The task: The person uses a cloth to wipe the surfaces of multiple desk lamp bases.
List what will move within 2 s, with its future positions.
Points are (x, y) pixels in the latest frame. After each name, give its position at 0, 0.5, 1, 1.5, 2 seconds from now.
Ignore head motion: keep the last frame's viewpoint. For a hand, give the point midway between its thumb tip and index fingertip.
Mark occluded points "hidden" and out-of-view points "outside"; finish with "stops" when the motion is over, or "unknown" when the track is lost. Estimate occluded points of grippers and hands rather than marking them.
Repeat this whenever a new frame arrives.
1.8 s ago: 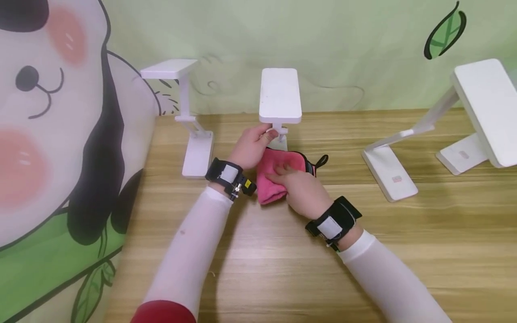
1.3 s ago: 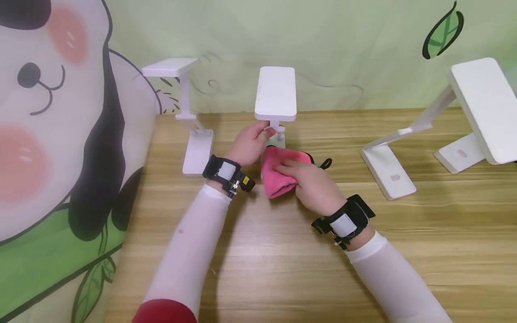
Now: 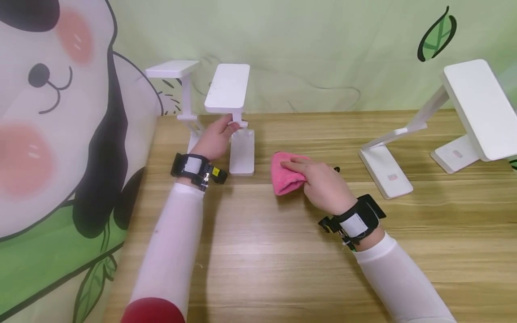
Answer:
pink cleaning cloth: (287, 173) (290, 160) (287, 149) (284, 138) (282, 150)
left hand: (238, 123) (220, 123) (284, 136) (276, 135) (268, 141)
right hand: (290, 168) (296, 152) (283, 144) (281, 144) (385, 153)

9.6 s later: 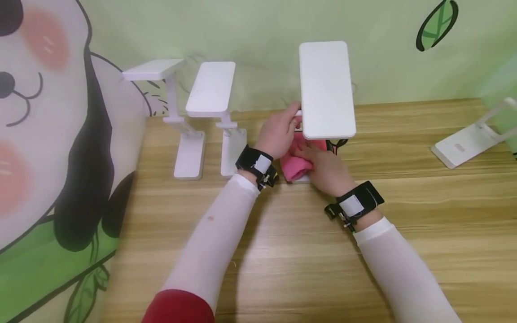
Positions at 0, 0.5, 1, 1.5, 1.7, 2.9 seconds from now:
pink cleaning cloth: (297, 161) (297, 171) (297, 165) (295, 163) (298, 162) (302, 175)
right hand: (294, 157) (293, 174) (293, 168) (293, 159) (295, 163) (300, 176)

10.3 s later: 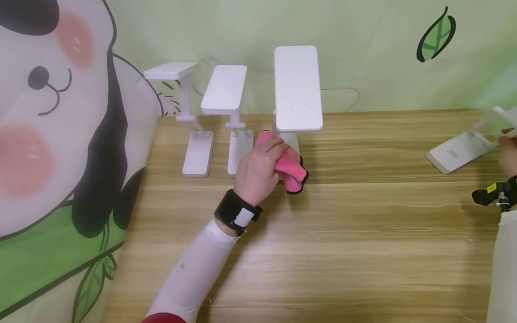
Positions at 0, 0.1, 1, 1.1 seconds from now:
pink cleaning cloth: (288, 161) (288, 162) (296, 169) hidden
white folding desk lamp: (477, 139) (471, 137) (358, 110) hidden
right hand: (477, 131) (467, 132) (349, 127) unknown

